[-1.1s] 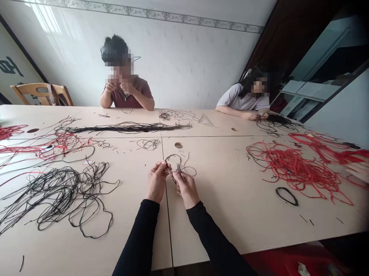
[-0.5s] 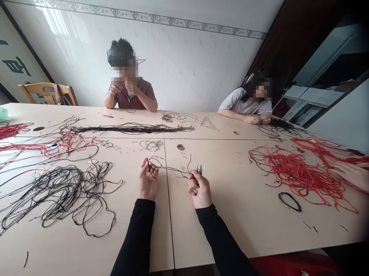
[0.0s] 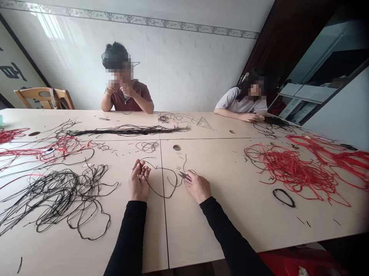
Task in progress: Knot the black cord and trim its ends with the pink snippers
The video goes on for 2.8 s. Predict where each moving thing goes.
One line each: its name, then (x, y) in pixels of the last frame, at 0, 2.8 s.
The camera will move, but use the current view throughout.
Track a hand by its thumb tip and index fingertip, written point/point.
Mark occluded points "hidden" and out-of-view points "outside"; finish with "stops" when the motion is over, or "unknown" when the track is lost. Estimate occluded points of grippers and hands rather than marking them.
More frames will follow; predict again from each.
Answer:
black cord: (162, 179) (203, 170)
left hand: (139, 165)/(138, 161) (157, 250)/(171, 242)

